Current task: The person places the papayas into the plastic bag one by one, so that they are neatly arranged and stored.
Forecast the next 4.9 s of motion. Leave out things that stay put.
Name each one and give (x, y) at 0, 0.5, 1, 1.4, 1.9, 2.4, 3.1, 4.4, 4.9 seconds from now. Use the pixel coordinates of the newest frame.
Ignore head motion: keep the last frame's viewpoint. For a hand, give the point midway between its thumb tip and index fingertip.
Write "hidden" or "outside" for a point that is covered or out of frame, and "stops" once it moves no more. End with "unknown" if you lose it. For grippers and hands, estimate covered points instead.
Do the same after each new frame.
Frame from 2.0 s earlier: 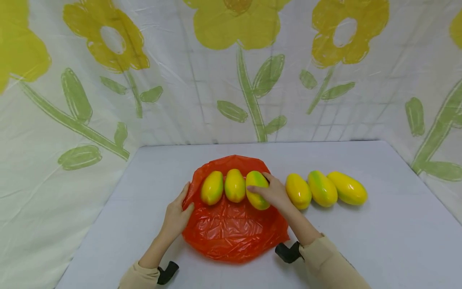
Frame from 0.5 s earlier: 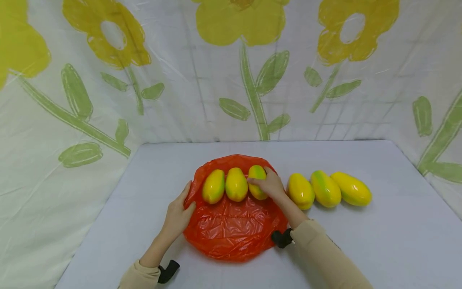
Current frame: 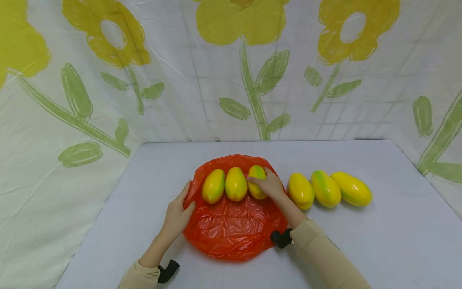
right hand: (255, 172) (255, 171) (256, 169) (257, 172) (266, 182) (289, 185) (311, 184) (357, 172) (350, 174)

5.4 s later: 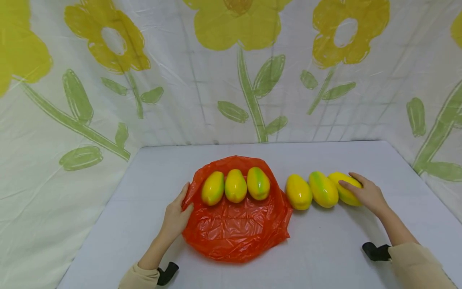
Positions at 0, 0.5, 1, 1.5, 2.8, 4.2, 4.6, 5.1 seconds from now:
yellow papaya: (347, 189) (349, 190) (357, 187) (355, 183) (328, 187) (286, 200) (273, 204) (252, 215)
right hand: (344, 177) (348, 179) (359, 177) (357, 172) (328, 175) (282, 188) (268, 193) (248, 203)

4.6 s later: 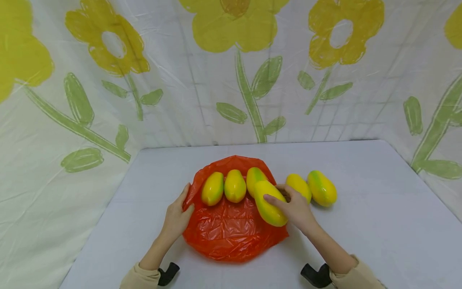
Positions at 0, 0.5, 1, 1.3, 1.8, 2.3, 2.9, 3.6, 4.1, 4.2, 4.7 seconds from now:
yellow papaya: (271, 203) (251, 213) (234, 220) (227, 222) (217, 222) (213, 222) (209, 221) stops
right hand: (267, 192) (247, 202) (230, 209) (224, 210) (216, 209) (211, 208) (207, 207) (205, 206) (215, 197) (218, 195) (244, 180)

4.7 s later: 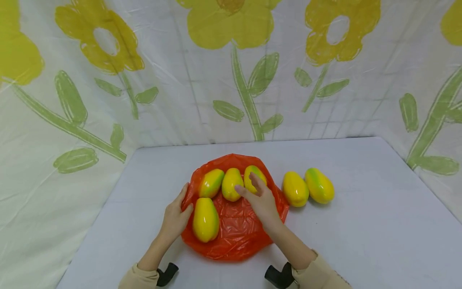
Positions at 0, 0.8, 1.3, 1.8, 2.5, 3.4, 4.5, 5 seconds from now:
yellow papaya: (320, 185) (320, 185) (320, 185) (320, 185) (319, 187) (326, 182) (297, 182) (279, 185)
right hand: (241, 179) (298, 168) (320, 164) (324, 170) (320, 175) (326, 172) (294, 168) (274, 173)

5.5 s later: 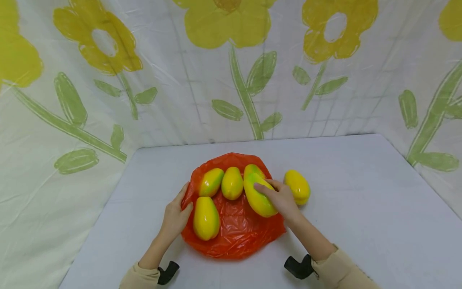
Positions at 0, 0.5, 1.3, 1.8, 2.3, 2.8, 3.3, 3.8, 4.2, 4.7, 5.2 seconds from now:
yellow papaya: (261, 195) (249, 209) (239, 218) (237, 216) (234, 214) stops
right hand: (256, 183) (243, 197) (234, 204) (236, 201) (235, 199) (231, 201) (238, 197) (258, 184) (284, 172) (303, 162) (301, 168)

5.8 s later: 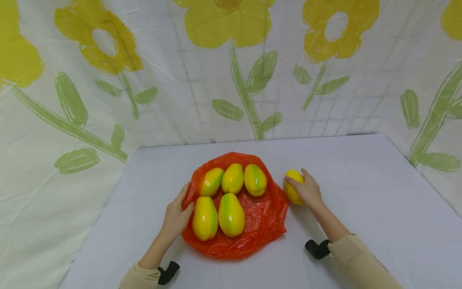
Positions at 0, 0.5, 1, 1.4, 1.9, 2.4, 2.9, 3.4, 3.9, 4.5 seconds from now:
yellow papaya: (295, 187) (296, 187) (298, 181) (294, 177) (280, 182) (262, 195) (256, 205) (255, 211) (254, 216) (255, 218)
right hand: (293, 175) (294, 177) (297, 170) (293, 164) (279, 168) (260, 181) (253, 190) (250, 198) (249, 202) (250, 205)

